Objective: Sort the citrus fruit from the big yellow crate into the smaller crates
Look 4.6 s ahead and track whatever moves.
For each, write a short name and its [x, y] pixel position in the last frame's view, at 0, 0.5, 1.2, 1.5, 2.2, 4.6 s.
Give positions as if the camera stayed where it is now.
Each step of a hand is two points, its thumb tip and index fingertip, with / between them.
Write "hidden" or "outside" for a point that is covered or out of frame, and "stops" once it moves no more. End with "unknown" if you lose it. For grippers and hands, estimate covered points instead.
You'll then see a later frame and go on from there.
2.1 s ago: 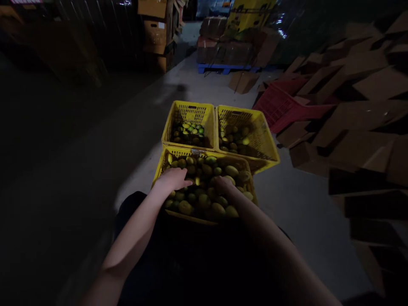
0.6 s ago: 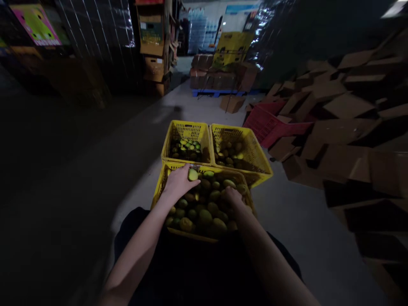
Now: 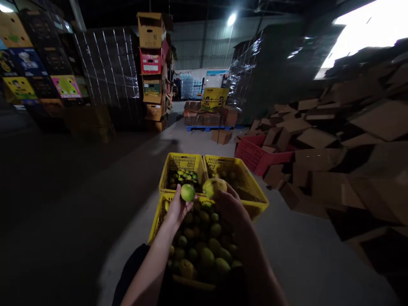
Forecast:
green citrus fruit: [187, 193] [195, 187] [197, 185] [198, 186] [198, 189] [190, 188]
left hand: [181, 181]/[191, 189] [185, 179]/[202, 182] [191, 180]/[195, 176] [192, 181]/[196, 175] [194, 181]/[197, 182] [192, 186]/[187, 183]
right hand: [216, 189]/[213, 179] [220, 185]/[206, 184] [210, 197]/[220, 179] [211, 196]/[220, 179] [208, 192]/[216, 182] [207, 191]/[204, 180]

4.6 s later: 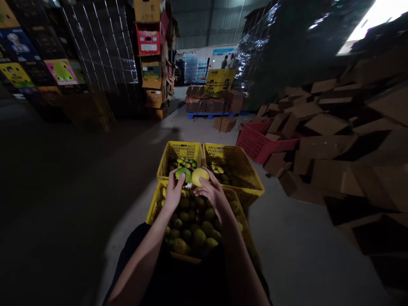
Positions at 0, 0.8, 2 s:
left hand: [185, 174]/[180, 171] [176, 173]/[176, 168] [174, 172]/[173, 168]

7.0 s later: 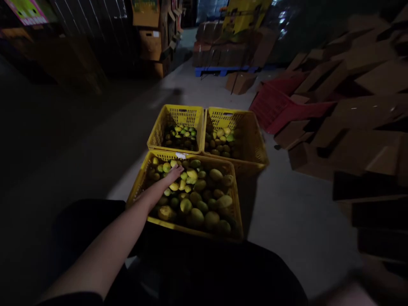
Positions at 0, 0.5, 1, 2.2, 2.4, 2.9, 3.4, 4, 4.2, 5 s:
large yellow citrus fruit: hidden [181, 175] [198, 188] [201, 189] [201, 184] [203, 161] [197, 154] [191, 152] [190, 151] [188, 147]
small green citrus fruit: hidden hidden hidden hidden [186, 169] [181, 134] [176, 143] [168, 147] [167, 147] [164, 141]

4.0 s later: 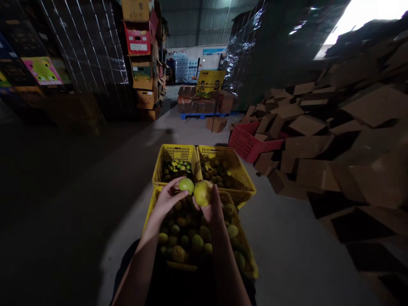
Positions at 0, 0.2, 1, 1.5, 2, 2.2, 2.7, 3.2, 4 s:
large yellow citrus fruit: [204, 190] [203, 189] [201, 186] [200, 188] [201, 188] [200, 189] [200, 195] [199, 192] [198, 184]
small green citrus fruit: [186, 187] [185, 187] [182, 182] [183, 184] [185, 184] [185, 184] [184, 185] [183, 185] [182, 180]
left hand: [188, 191]/[186, 178] [187, 188]/[186, 179] [186, 187]/[183, 176] [188, 191]/[182, 177] [180, 184]/[180, 179] [182, 182]/[183, 179] unknown

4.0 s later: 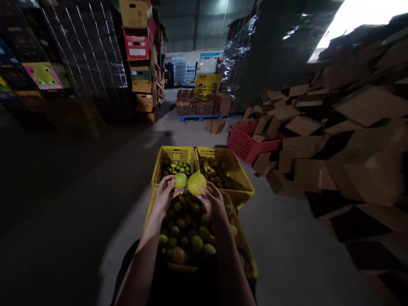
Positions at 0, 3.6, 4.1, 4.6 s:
left hand: [177, 181]/[176, 177] [163, 219]/[162, 214] stops

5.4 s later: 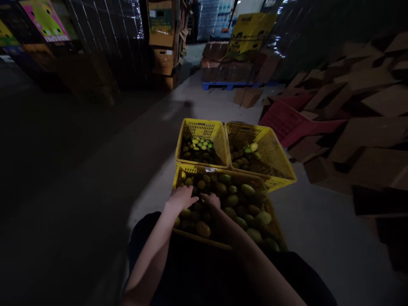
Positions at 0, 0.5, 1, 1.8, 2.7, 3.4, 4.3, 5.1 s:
small yellow lemon: hidden [243, 172] [272, 172] [281, 172] [256, 179] [256, 178] [250, 173] [238, 177]
bumpy pale green citrus fruit: hidden hidden hidden [202, 193] [228, 179] [229, 172] [225, 168] [225, 170]
left hand: [197, 197]/[192, 191] [197, 207]/[193, 201] [206, 194]/[203, 194] [210, 197]/[204, 190] [234, 191]/[226, 169] [232, 178]/[224, 163] [222, 167]/[219, 162] unknown
right hand: [200, 192]/[205, 193] [245, 164]/[245, 165] [286, 166]/[274, 167] [295, 166]/[279, 168] [263, 170]/[250, 177] [252, 181]/[250, 179] [259, 173]/[250, 169] [238, 180]/[237, 173]

